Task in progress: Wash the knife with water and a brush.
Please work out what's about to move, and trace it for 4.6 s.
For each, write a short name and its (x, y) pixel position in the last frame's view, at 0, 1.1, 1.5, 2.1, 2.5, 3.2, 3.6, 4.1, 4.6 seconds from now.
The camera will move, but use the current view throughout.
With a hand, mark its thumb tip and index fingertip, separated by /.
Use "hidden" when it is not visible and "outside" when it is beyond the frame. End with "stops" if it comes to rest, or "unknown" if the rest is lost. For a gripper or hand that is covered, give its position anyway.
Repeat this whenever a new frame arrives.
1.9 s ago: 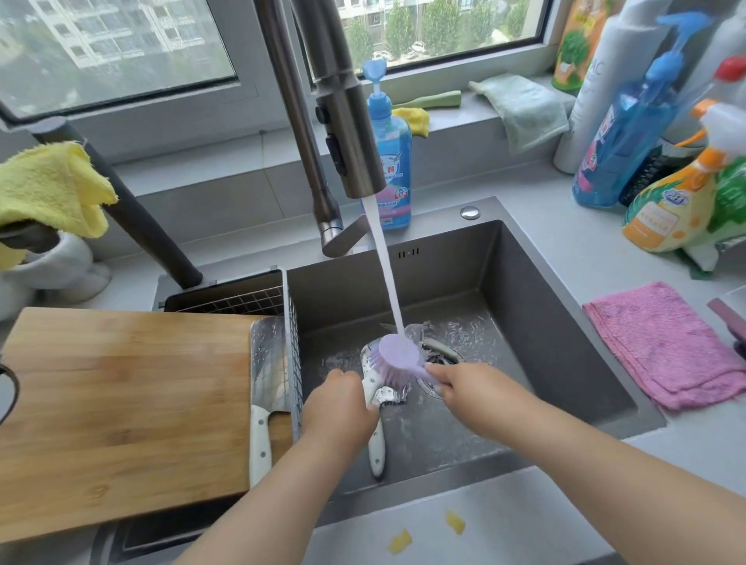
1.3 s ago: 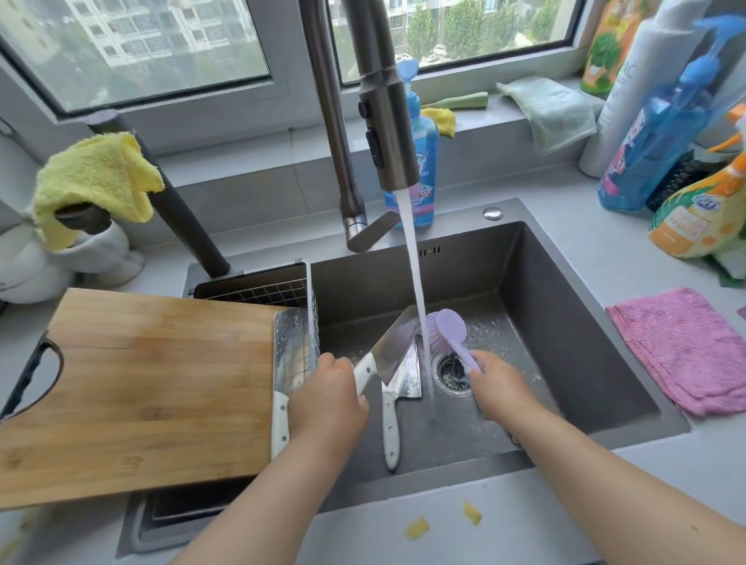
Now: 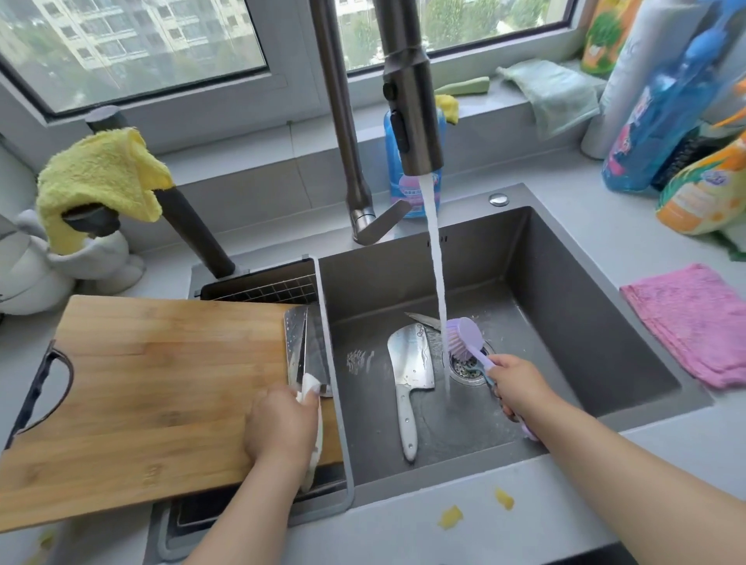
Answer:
purple dish brush: (485, 362) (492, 351) (493, 348) (494, 350) (497, 351) (485, 342) (471, 349) (538, 306) (497, 342)
white-handled cleaver: (407, 377) (407, 380) (406, 367) (440, 371) (441, 369) (437, 356) (438, 370) (446, 378) (461, 367)
left hand: (309, 381)/(292, 391) (416, 398)/(387, 399) (409, 388)/(385, 389) (424, 393)/(409, 384) (421, 392)/(411, 382) (421, 378)/(409, 370) (424, 389)/(406, 373) (440, 396)/(440, 414) (482, 415)/(462, 416)
right hand: (492, 368)/(476, 360) (498, 355)/(484, 341) (498, 357)/(483, 347) (511, 360)/(497, 360) (515, 363)/(502, 355) (504, 363)/(498, 353) (488, 358)/(491, 370) (548, 314)/(536, 319) (513, 351)/(491, 355)

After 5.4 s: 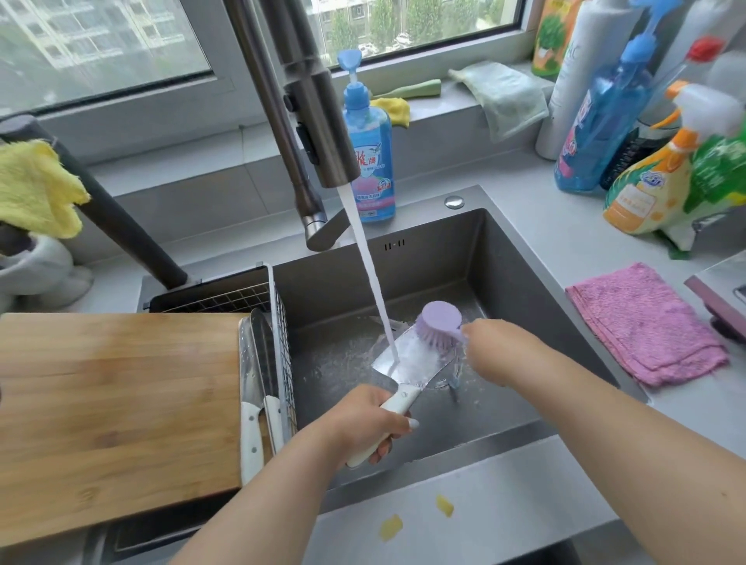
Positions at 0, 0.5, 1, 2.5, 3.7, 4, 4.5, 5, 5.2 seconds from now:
purple dish brush: (460, 335) (442, 353) (443, 353) (444, 339) (431, 373) (432, 373) (434, 373) (436, 368) (458, 351)
white-handled cleaver: (411, 370) (404, 372) (393, 372) (383, 376) (233, 327) (228, 358) (252, 374) (261, 371) (261, 371)
left hand: (414, 426)/(404, 424) (406, 423)/(400, 422) (399, 422)/(392, 420) (380, 424)/(366, 427) (235, 369)/(235, 361) (232, 392)/(221, 381) (254, 398)/(254, 404) (322, 334)/(329, 336) (378, 330)/(382, 337)
right hand: (481, 360)/(471, 347) (466, 368)/(437, 355) (474, 369)/(442, 362) (456, 350)/(452, 351) (438, 383)/(425, 382) (436, 381)/(424, 382) (440, 382)/(428, 384) (442, 378)/(424, 370) (465, 359)/(447, 349)

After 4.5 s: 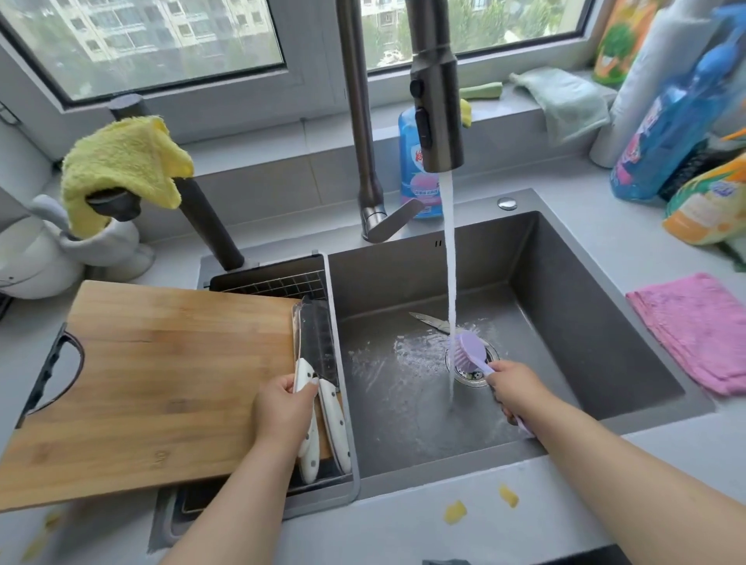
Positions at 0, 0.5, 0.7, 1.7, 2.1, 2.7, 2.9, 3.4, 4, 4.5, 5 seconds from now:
purple dish brush: (486, 369) (488, 365) (513, 348) (461, 353) (445, 377) (506, 373) (500, 376) (506, 369) (518, 365) (505, 378) (514, 377)
small white-handled paring knife: (443, 326) (443, 326) (443, 326) (401, 369) (388, 382) (456, 391) (441, 387) (443, 379) stops
left hand: (314, 379)/(315, 384) (386, 320)/(391, 323) (438, 322)/(441, 329) (422, 349)/(428, 359) (403, 373)/(416, 381) (446, 391)/(452, 400) (435, 387)/(442, 397) (433, 377)/(439, 390) (432, 397)/(434, 397) (438, 390)/(432, 375) (433, 384)/(432, 371)
right hand: (492, 379)/(479, 379) (495, 375)/(476, 366) (519, 357)/(501, 346) (477, 360)/(474, 366) (461, 384)/(455, 386) (519, 380)/(519, 394) (515, 383)/(520, 397) (520, 375)/(522, 388) (534, 372)/(521, 379) (522, 385)/(522, 394) (530, 382)/(520, 386)

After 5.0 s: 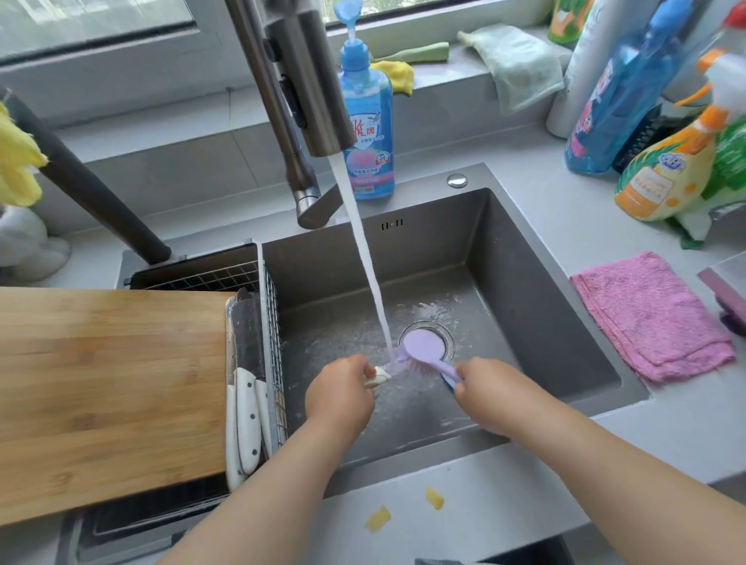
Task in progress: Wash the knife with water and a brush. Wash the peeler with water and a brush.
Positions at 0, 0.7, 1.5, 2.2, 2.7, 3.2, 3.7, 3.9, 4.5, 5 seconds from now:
purple dish brush: (450, 372) (461, 355) (425, 359) (424, 365) (430, 363) (484, 345) (463, 364) (461, 363) (478, 354) (448, 375)
small white-handled paring knife: (384, 374) (387, 371) (342, 336) (219, 390) stops
light blue peeler: (450, 380) (450, 380) (450, 380) (450, 380) (450, 380) (450, 380) (441, 382) (433, 384) (396, 374) (388, 378)
left hand: (372, 380)/(372, 365) (370, 379)/(374, 391) (344, 351)/(336, 358) (176, 379)/(183, 389) (321, 338)/(332, 347) (416, 346)/(421, 344) (424, 355)/(439, 376) (415, 361)/(428, 380) (394, 370)/(407, 379) (388, 371)/(403, 383)
right hand: (465, 377)/(456, 380) (474, 364)/(458, 350) (438, 369)/(430, 378) (432, 379)/(414, 374) (438, 378)/(426, 376) (488, 347)/(489, 363) (473, 374)/(480, 381) (475, 370)/(481, 375) (486, 361)/(493, 368) (456, 375)/(461, 390)

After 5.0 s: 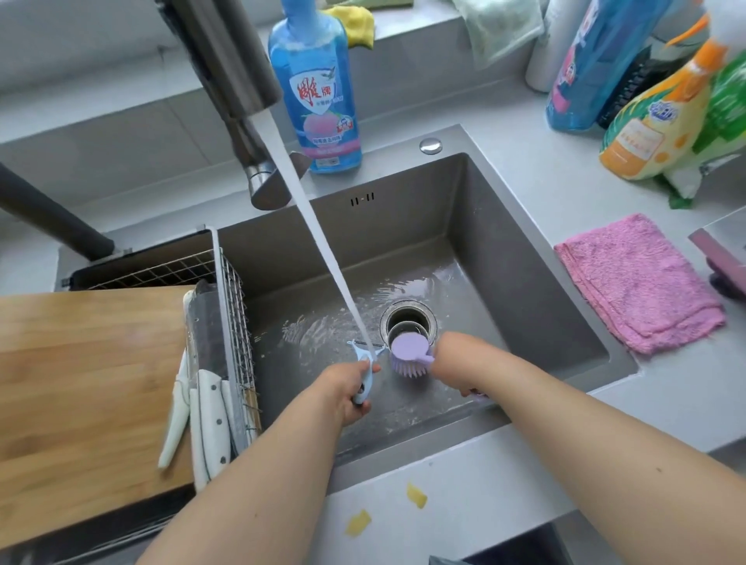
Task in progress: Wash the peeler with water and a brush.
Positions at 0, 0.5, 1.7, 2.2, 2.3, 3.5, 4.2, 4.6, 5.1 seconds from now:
purple dish brush: (429, 359) (424, 336) (399, 359) (391, 370) (404, 353) (389, 366) (392, 368) (409, 353) (398, 358)
light blue peeler: (366, 367) (362, 361) (343, 363) (342, 377) (348, 363) (336, 358) (337, 373) (342, 353) (336, 360)
left hand: (366, 358)/(383, 370) (363, 353)/(380, 364) (313, 331)/(358, 360) (314, 337)/(362, 358) (334, 355)/(363, 367) (321, 339)/(342, 349) (319, 328)/(348, 338) stops
right hand: (437, 358)/(443, 374) (427, 338)/(431, 351) (414, 374)/(410, 384) (412, 377)/(403, 391) (423, 360)/(418, 375) (408, 373)/(399, 374) (415, 371)/(394, 381) (424, 361)/(401, 369) (422, 361)/(406, 370)

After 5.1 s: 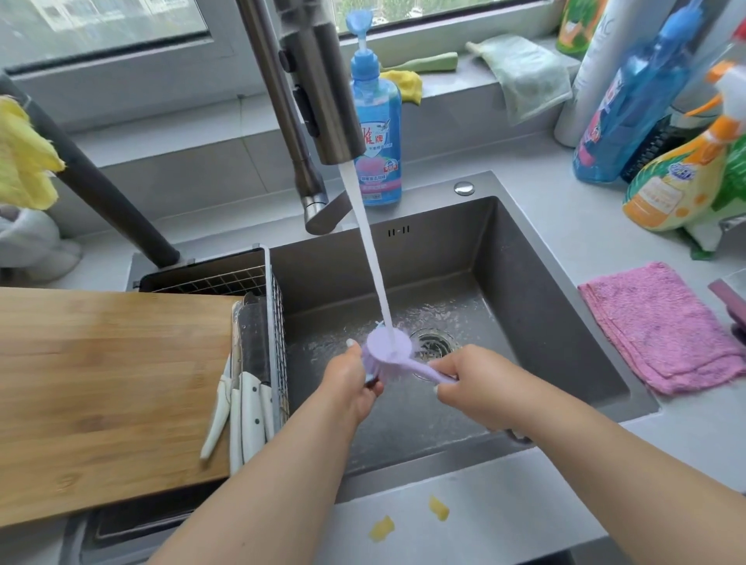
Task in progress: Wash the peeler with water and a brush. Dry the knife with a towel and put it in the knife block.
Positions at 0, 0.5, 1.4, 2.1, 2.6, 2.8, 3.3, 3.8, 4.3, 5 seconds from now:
purple dish brush: (431, 373) (421, 351) (364, 352) (403, 319) (419, 306) (448, 297) (616, 247) (619, 259) stops
light blue peeler: (369, 373) (358, 344) (219, 355) (214, 358) stops
metal faucet lever: (330, 213) (330, 213) (330, 213) (347, 194) (335, 207) stops
left hand: (352, 341)/(375, 353) (345, 346)/(356, 346) (222, 333)/(217, 319) (304, 177)/(343, 197) (319, 197)/(348, 216) (338, 218)/(364, 236) (385, 253)/(408, 271) (373, 283)/(383, 295) (311, 305)/(298, 307) outside
right hand: (451, 380)/(435, 387) (442, 357)/(427, 362) (407, 345)/(385, 326) (426, 340)/(435, 346) (436, 327)/(440, 294) (460, 316)/(461, 315) (617, 271)/(623, 274) (497, 278)/(499, 264) (369, 361)/(362, 319) (279, 357)/(267, 328)

